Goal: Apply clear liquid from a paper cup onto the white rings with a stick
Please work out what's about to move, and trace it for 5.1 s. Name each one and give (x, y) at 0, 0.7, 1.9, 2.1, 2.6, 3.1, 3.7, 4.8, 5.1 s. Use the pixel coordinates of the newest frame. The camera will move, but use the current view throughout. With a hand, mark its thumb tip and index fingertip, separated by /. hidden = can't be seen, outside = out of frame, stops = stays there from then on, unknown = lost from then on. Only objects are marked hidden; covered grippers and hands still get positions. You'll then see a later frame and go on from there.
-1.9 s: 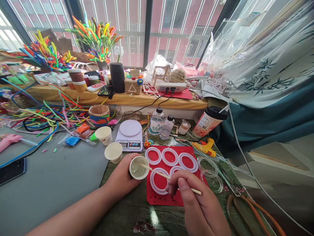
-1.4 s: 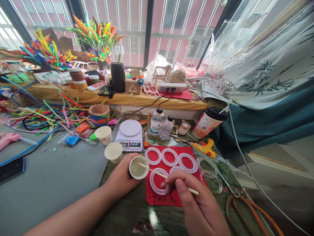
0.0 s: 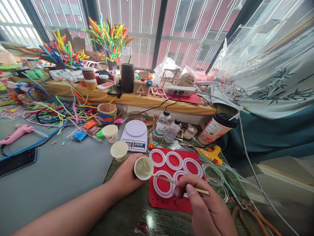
wooden stirring stick: (175, 182) (182, 182) (171, 171) (174, 167) (177, 176) (175, 173) (186, 171) (189, 176) (174, 178)
right hand: (187, 182)/(175, 188) (191, 182)/(176, 185) (192, 165)/(180, 171) (198, 160)/(188, 166) (194, 173)/(181, 177) (195, 172)/(181, 176) (209, 170)/(199, 174) (210, 178)/(198, 182) (189, 172)/(178, 180)

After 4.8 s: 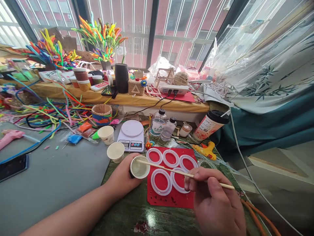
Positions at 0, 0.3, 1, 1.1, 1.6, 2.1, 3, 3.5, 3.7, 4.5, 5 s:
wooden stirring stick: (184, 174) (171, 176) (180, 172) (173, 175) (167, 164) (171, 161) (171, 163) (177, 164) (179, 165) (175, 178) (171, 179)
right hand: (204, 174)/(193, 179) (184, 170)/(175, 178) (200, 173)/(189, 177) (188, 179)/(178, 183) (187, 158)/(181, 165) (195, 160)/(189, 164) (195, 159)/(188, 165) (202, 162)/(196, 167) (201, 163)/(196, 168) (184, 177)/(173, 182) (183, 178)/(172, 182)

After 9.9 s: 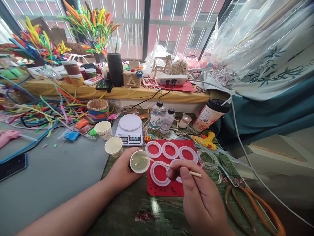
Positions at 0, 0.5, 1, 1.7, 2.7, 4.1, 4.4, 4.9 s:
wooden stirring stick: (171, 167) (168, 172) (173, 169) (174, 170) (177, 170) (168, 160) (170, 156) (185, 156)
right hand: (180, 169)/(168, 171) (182, 169)/(170, 174) (181, 169)/(169, 176) (186, 164)/(175, 170) (184, 167)/(174, 175) (183, 151)/(179, 157) (191, 149)/(189, 156) (213, 151)/(210, 158)

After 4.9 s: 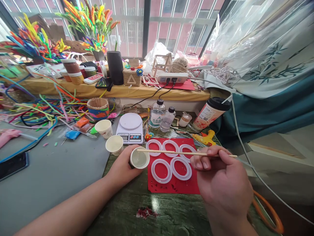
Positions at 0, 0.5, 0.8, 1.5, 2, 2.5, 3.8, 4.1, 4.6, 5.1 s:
wooden stirring stick: (185, 153) (180, 165) (172, 170) (172, 171) (172, 167) (177, 168) (179, 168) (178, 165) (175, 171) (176, 168)
right hand: (213, 148)/(211, 156) (190, 164)/(178, 171) (185, 167)/(174, 174) (183, 167)/(173, 176) (183, 166)/(173, 173) (185, 166)/(175, 172) (189, 165)/(177, 173) (189, 167)/(177, 175) (188, 167)/(175, 175) (185, 169)/(174, 178)

